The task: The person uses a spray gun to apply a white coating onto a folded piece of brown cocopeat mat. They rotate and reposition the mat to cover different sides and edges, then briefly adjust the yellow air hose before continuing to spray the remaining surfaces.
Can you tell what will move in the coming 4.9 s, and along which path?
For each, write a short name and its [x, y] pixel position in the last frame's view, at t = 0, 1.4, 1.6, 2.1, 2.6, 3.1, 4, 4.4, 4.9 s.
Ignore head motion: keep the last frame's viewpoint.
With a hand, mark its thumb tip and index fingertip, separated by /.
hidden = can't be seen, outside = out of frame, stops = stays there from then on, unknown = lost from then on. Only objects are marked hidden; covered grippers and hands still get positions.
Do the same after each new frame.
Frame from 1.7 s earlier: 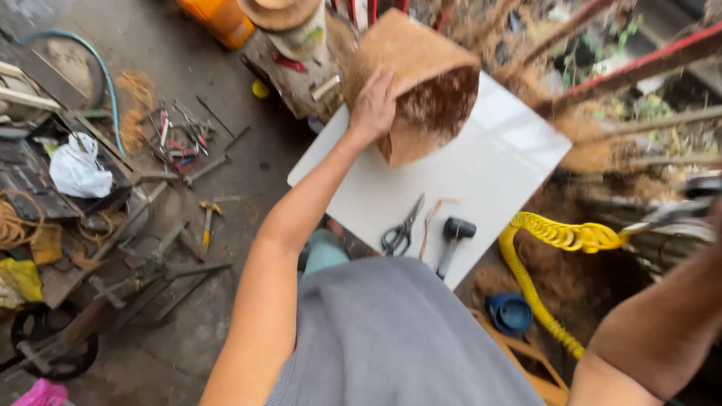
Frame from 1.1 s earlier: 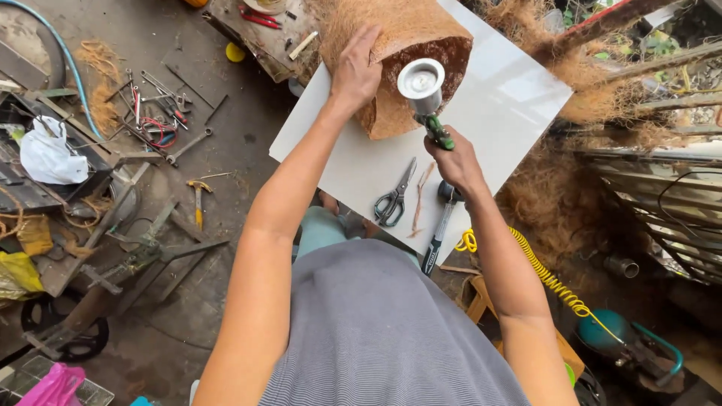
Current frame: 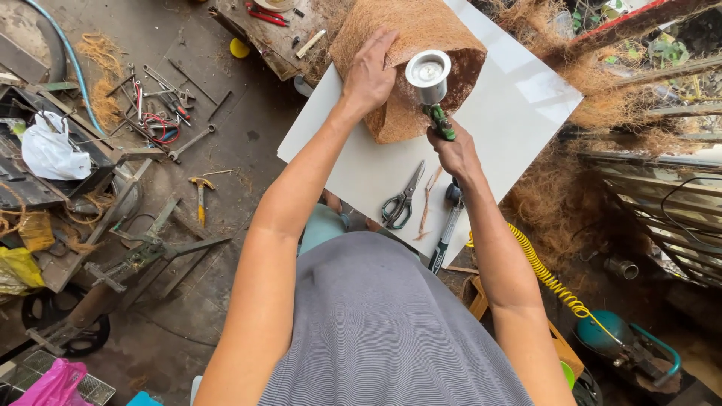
folded brown cocopeat mat: [406, 62] [406, 65] [404, 61] [414, 59] [413, 60] [429, 58] [424, 81] stops
green spray gun with metal cup: [432, 92] [444, 80] [436, 80] [411, 109] [458, 94] [492, 122] [466, 107] [461, 124] [446, 129]
left hand: [385, 73]/[397, 31] [380, 66]/[394, 27] [375, 54]/[386, 17] [394, 29]/[385, 8] [400, 25]/[391, 9] [360, 60]/[354, 34] [428, 62]/[425, 30] [428, 66]/[428, 36] [424, 74]/[423, 43]
right hand: [432, 133]/[440, 138] [442, 115]/[444, 125] [435, 116]/[438, 124] [419, 144]/[426, 148] [466, 114]/[472, 113] [469, 146]/[471, 138] [458, 142]/[459, 143] [455, 161]/[459, 167] [428, 172]/[430, 177]

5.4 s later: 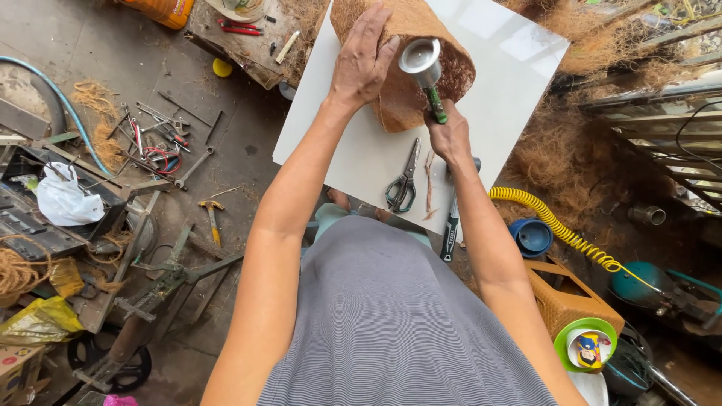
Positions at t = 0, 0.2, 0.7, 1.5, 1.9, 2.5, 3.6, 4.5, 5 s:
folded brown cocopeat mat: [403, 56] [400, 55] [393, 54] [405, 48] [405, 51] [386, 69] [429, 67] [439, 61] [451, 57]
green spray gun with metal cup: [425, 77] [414, 75] [399, 107] [502, 115] [495, 110] [444, 98] [481, 86] [445, 100] [449, 72]
left hand: [395, 40]/[388, 10] [381, 36]/[375, 7] [350, 47]/[346, 18] outside [322, 65]/[314, 49] [407, 115]/[408, 74] [378, 75]/[386, 47] [389, 64]/[392, 39] [404, 49]/[406, 25]
right hand: [430, 109]/[433, 118] [420, 107]/[424, 116] [403, 144]/[413, 144] [480, 138]/[480, 138] [471, 134]/[470, 132] [434, 128]/[435, 115] [473, 123]/[476, 130] [433, 140]/[441, 144] [447, 109]/[448, 113]

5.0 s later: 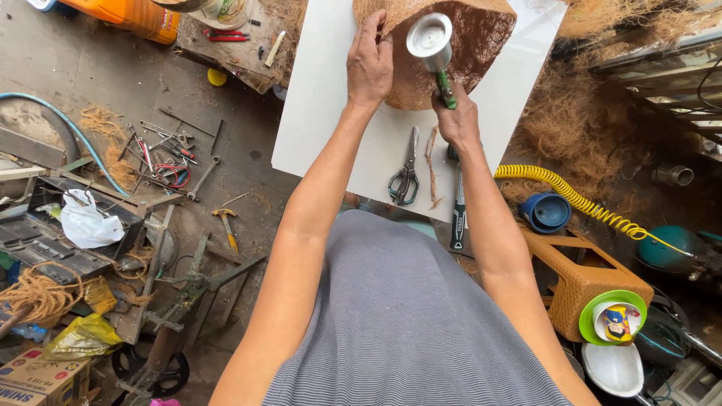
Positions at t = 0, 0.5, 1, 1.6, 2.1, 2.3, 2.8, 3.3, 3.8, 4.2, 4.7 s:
folded brown cocopeat mat: [434, 41] [426, 46] [431, 43] [385, 8] [355, 37] [353, 40] [355, 42] [361, 47] [362, 64] [373, 91] [396, 43]
green spray gun with metal cup: [435, 56] [517, 124] [548, 154] [569, 150] [468, 95] [417, 77] [434, 58] [467, 40] [468, 44] [504, 75] [592, 122]
yellow coiled air hose: [569, 192] [568, 200] [567, 210] [577, 214] [551, 193] [546, 194] [547, 196] [559, 201] [564, 205] [563, 212] [525, 211]
left hand: [385, 39]/[384, 14] [402, 130]/[409, 110] [412, 100]/[410, 110] [361, 6]/[352, 10] [301, 37]/[287, 7] [300, 41]/[295, 15] [307, 48]/[276, 23] [314, 62]/[282, 36] [331, 98]/[324, 72] [315, 71]/[341, 89] [376, 71]/[376, 56]
right hand: [437, 96]/[440, 99] [487, 148]/[483, 144] [511, 165]/[506, 160] [524, 165]/[522, 160] [444, 132]/[441, 131] [405, 121]/[403, 121] [418, 106]/[422, 111] [441, 86]/[443, 94] [444, 92]/[442, 98] [474, 112]/[470, 110] [549, 155]/[555, 146]

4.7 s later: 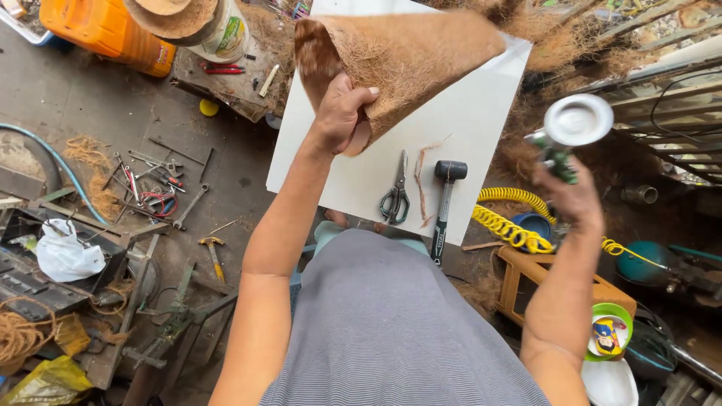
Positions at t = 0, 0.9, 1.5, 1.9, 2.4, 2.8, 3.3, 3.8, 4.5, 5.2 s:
folded brown cocopeat mat: [389, 70] [393, 81] [390, 82] [388, 86] [393, 89] stops
green spray gun with metal cup: [566, 138] [418, 138] [434, 115] [423, 123] [402, 123] [398, 120] [453, 108] [461, 147] [491, 99] [426, 99]
yellow coiled air hose: [513, 220] [537, 210] [529, 207] [528, 204] [528, 203] [525, 200] [533, 203] [544, 199] [557, 210] [554, 208]
left hand: [371, 94]/[370, 82] [341, 107]/[367, 104] [340, 112]/[368, 111] [341, 110]/[367, 111] [360, 129]/[369, 129] [374, 146]/[378, 148] [350, 120]/[345, 120] [357, 116]/[353, 99] [356, 107]/[357, 95] [366, 111]/[362, 97]
right hand: [531, 167]/[535, 159] [413, 172]/[415, 174] [421, 155]/[424, 160] [415, 159]/[419, 165] [404, 160]/[409, 163] [401, 157]/[405, 158] [439, 140]/[440, 139] [444, 171]/[446, 167] [467, 129]/[465, 142] [419, 139]/[424, 144]

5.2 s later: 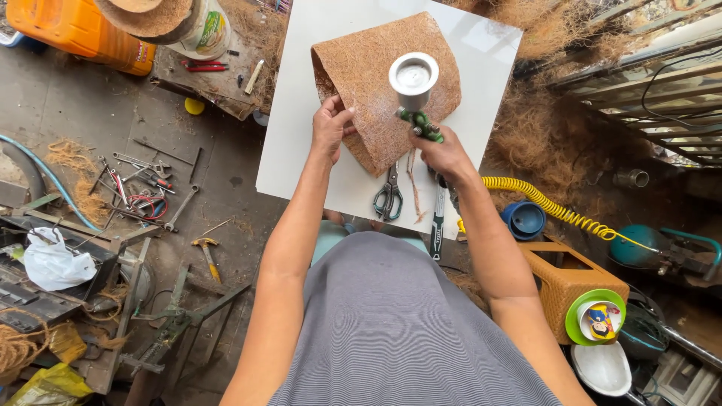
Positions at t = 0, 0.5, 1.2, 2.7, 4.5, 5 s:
folded brown cocopeat mat: [385, 88] [388, 90] [364, 84] [366, 84] [380, 107] [373, 125]
green spray gun with metal cup: [415, 96] [489, 62] [396, 86] [457, 85] hidden hidden
left hand: [354, 109]/[349, 94] [352, 118]/[343, 90] [319, 119]/[313, 78] [329, 52]/[337, 43] [313, 141]/[319, 116] [317, 159]/[325, 138]
right hand: [409, 137]/[415, 142] [469, 100]/[469, 109] [391, 129]/[398, 136] [433, 124]/[435, 120] unknown

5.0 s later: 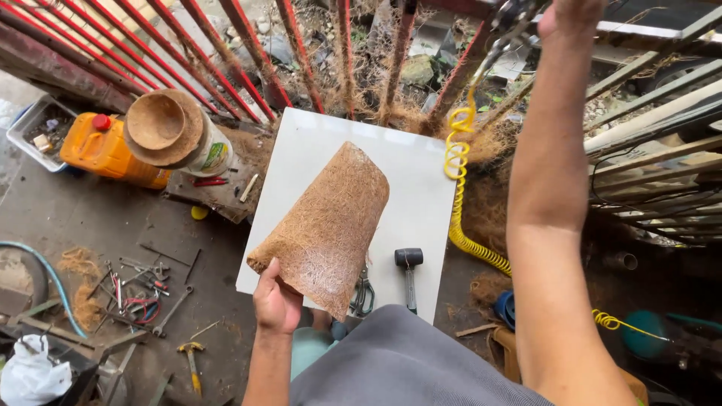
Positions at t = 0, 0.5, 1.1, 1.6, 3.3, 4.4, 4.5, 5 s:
folded brown cocopeat mat: [325, 228] [297, 238] [180, 229] [163, 201] [332, 210] [330, 212] [328, 213] [322, 207]
green spray gun with metal cup: hidden hidden hidden hidden [521, 186] [366, 283] [373, 284] [370, 277]
yellow coiled air hose: hidden [419, 257] [419, 257] [419, 257] [411, 274] [442, 300] [446, 302] [460, 312]
thin brown fiber strip: hidden hidden [275, 272] [476, 267] hidden hidden hidden hidden
left hand: [274, 259]/[284, 241] [220, 278]/[240, 254] [67, 272]/[91, 240] [57, 237]/[90, 206] [290, 225]/[289, 219] [288, 231]/[286, 225] [286, 228]/[284, 223] [271, 219]/[269, 220]

